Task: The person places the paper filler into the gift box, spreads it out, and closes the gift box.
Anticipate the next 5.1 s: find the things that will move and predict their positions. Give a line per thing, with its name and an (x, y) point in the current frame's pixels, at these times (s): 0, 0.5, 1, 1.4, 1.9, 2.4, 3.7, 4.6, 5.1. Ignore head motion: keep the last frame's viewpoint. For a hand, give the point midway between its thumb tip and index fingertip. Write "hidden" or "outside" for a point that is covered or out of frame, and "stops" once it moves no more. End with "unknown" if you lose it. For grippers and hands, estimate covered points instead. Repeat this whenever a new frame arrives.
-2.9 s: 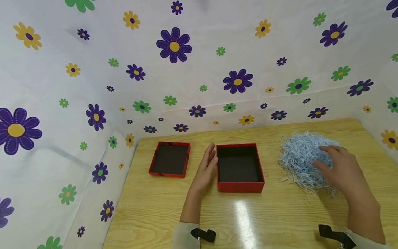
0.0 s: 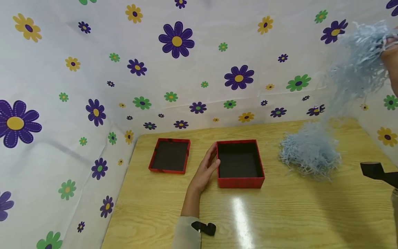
light blue shredded paper clump: hidden (316, 53) (255, 93) (240, 121) (237, 152) (231, 158) (234, 163) stops
light blue shredded paper clump: hidden hidden hidden hidden hidden hidden (317, 150) (326, 142) (337, 127)

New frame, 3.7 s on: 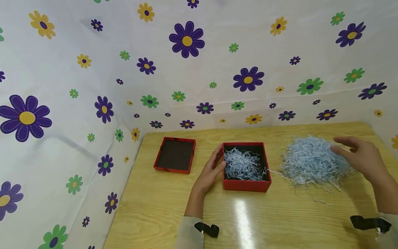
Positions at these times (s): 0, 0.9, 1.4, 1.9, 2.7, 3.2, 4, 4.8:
light blue shredded paper clump: (326, 156) (337, 149) (350, 133) (354, 110) (348, 85) (329, 75) (264, 99) (247, 150)
right hand: (330, 141) (348, 137) (363, 116) (363, 87) (358, 54) (339, 42) (265, 74) (248, 128)

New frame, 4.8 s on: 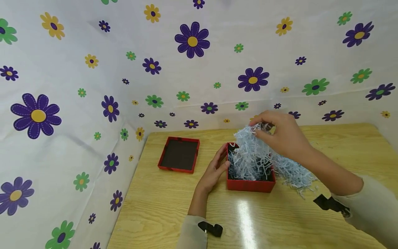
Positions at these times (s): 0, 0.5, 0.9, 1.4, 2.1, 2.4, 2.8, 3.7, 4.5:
light blue shredded paper clump: (252, 150) (250, 164) (245, 166) (250, 166) (235, 160) (235, 161) (247, 168) stops
light blue shredded paper clump: (293, 172) (293, 172) (293, 172) (293, 172) (293, 172) (293, 172) (293, 172) (293, 172) (291, 163)
right hand: (252, 128) (254, 152) (251, 163) (257, 151) (237, 174) (237, 173) (239, 162) (244, 158) (297, 152)

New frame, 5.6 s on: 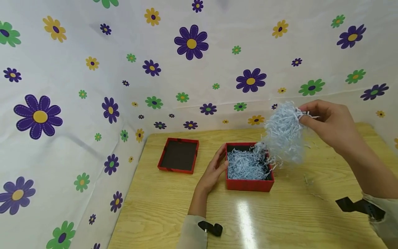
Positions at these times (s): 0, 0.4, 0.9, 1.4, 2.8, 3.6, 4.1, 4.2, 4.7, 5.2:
light blue shredded paper clump: (285, 131) (260, 126) (249, 144) (252, 159) (245, 166) (248, 167) (247, 170) (246, 170) (247, 168) (247, 162)
right hand: (297, 116) (273, 108) (263, 123) (261, 145) (243, 153) (241, 150) (233, 159) (233, 157) (239, 159) (236, 165)

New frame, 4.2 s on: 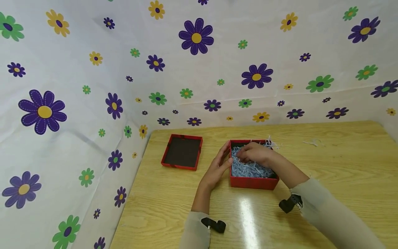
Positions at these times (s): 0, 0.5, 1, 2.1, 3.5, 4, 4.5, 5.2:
right hand: (237, 155) (243, 157) (240, 162) (268, 142) (260, 137) (256, 137) (245, 150) (241, 158)

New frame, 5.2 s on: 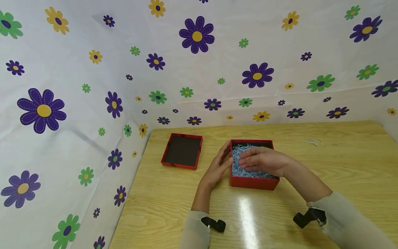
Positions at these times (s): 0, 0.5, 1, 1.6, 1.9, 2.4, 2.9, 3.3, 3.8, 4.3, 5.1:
left hand: (232, 148) (231, 148) (232, 149) (232, 149) (232, 149) (232, 149) (232, 149) (231, 149) (232, 149) (232, 148) (181, 140)
right hand: (242, 157) (242, 156) (284, 150) (276, 159) (281, 148) (265, 147) (270, 174) (271, 177) (257, 156) (250, 163) (215, 155)

